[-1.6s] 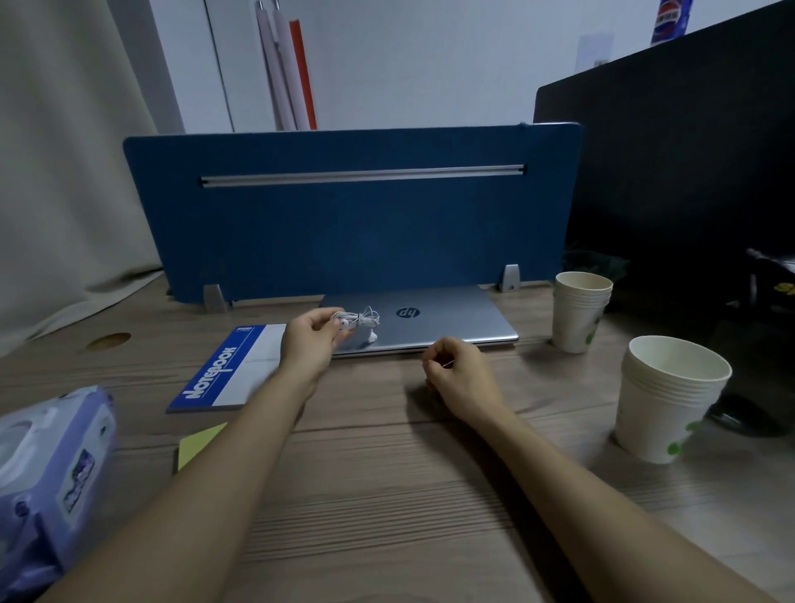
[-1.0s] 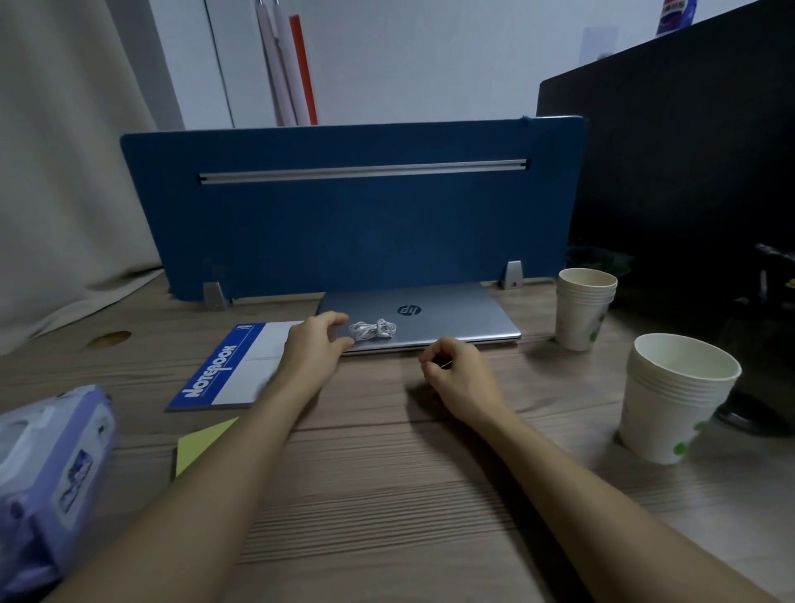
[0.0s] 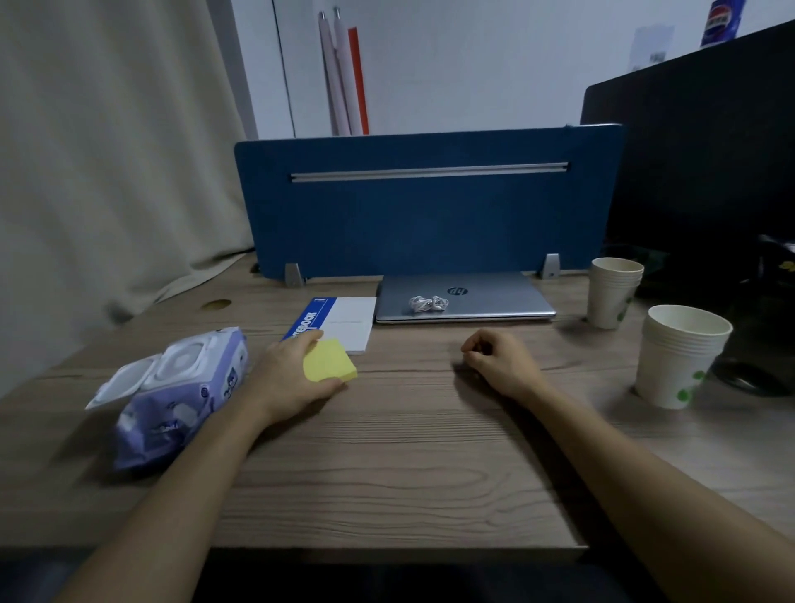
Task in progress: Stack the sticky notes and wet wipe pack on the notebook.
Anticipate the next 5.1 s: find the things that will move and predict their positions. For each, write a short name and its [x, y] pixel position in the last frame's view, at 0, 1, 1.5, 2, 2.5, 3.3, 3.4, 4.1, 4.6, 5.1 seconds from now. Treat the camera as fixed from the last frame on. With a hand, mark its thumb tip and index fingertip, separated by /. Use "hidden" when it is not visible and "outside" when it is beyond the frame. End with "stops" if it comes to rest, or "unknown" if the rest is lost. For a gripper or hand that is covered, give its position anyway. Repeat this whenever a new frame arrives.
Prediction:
yellow sticky note pad: [328, 362] [345, 325] [350, 311] stops
purple wet wipe pack: [181, 394] [181, 394] [181, 394] [181, 394] [186, 388] [232, 351] [243, 341] [288, 295] stops
blue and white notebook: [333, 323] [333, 323] [333, 323] [333, 323] [333, 323] [333, 323] [333, 323] [333, 323] [333, 319] [342, 307]
left hand: [343, 380]/[317, 328] [330, 329]/[340, 312] [317, 374]/[332, 348] [229, 354]/[239, 319] [133, 337]/[95, 321] [248, 361]/[234, 332] [259, 350]/[244, 323] [298, 306]/[272, 276] [312, 350]/[304, 320] [326, 329]/[321, 322]
right hand: [469, 357]/[463, 356] [440, 332]/[440, 338] [443, 351]/[440, 356] [425, 382]/[422, 387] [410, 377]/[406, 381] [403, 365]/[402, 363] [401, 362]/[403, 360] [395, 330]/[399, 330] [401, 335]/[404, 335] [423, 326]/[425, 320]

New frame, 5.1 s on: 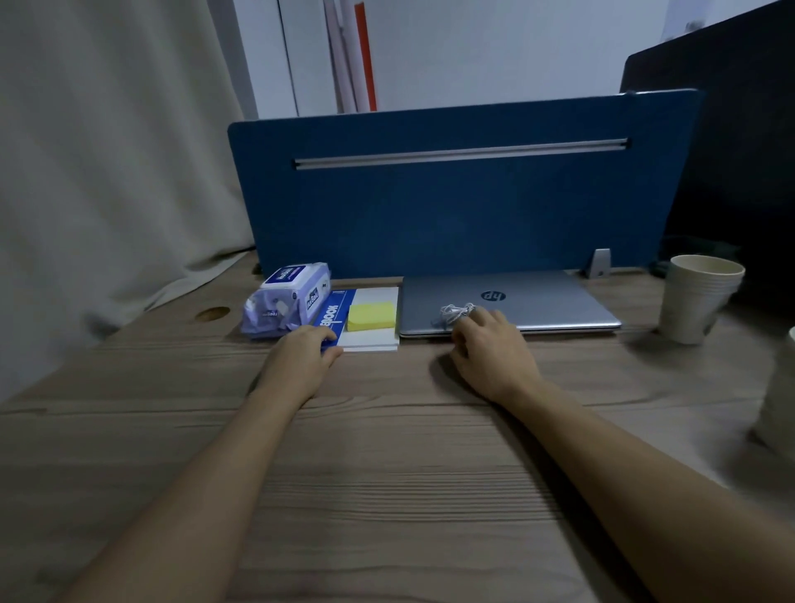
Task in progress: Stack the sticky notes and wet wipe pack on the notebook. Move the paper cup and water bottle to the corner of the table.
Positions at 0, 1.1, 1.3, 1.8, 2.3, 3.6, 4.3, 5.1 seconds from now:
white coiled earphones: [457, 313] [371, 312] [365, 322] stops
stack of white paper cups with green print: [780, 398] [780, 398] [780, 398] [780, 398] [780, 398] [783, 326] [726, 213] [666, 258]
stack of white paper cups with green print: [698, 298] [698, 298] [698, 298] [698, 298] [698, 298] [698, 298] [699, 306] [649, 300]
left hand: [339, 346]/[333, 337] [342, 336]/[327, 324] [340, 336]/[326, 323] [332, 348]/[318, 327] [439, 401]/[429, 378] [743, 375]/[724, 343] [691, 250]/[702, 240] [564, 308]/[562, 300]
right hand: [459, 343]/[459, 335] [384, 314]/[387, 305] [376, 320]/[380, 308] [418, 347]/[426, 311] [543, 405]/[555, 363] [772, 364]/[779, 350] [728, 239]/[736, 227] [645, 313]/[659, 302]

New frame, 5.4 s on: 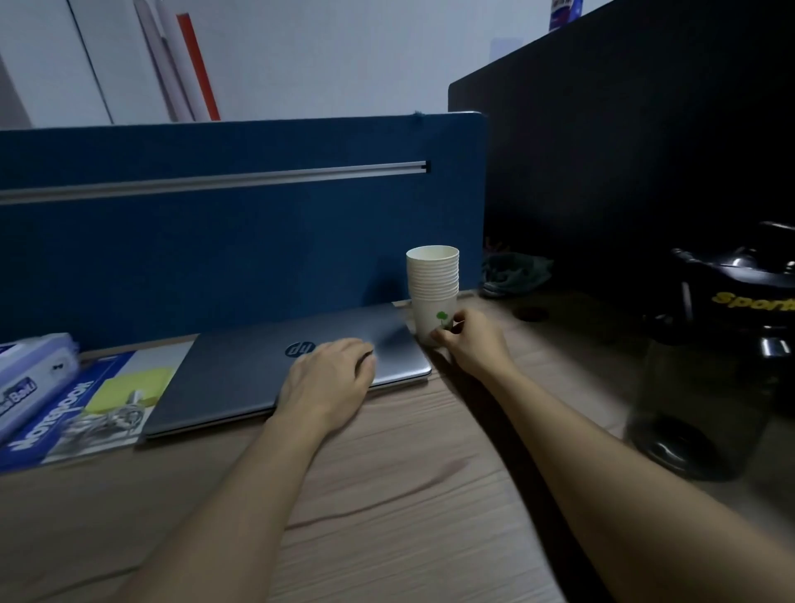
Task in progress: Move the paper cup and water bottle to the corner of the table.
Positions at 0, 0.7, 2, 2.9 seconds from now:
stack of white paper cups with green print: [434, 277] [412, 264] stops
stack of white paper cups with green print: [435, 315] [416, 296] stops
dark translucent sports water bottle: [718, 358] [718, 358] [712, 365] [490, 287]
left hand: [370, 356]/[371, 355] [370, 353]/[370, 355] [421, 546]/[426, 504] [337, 381]/[341, 362]
right hand: [433, 333]/[446, 327] [420, 316]/[430, 319] [709, 482]/[776, 440] [483, 341]/[521, 317]

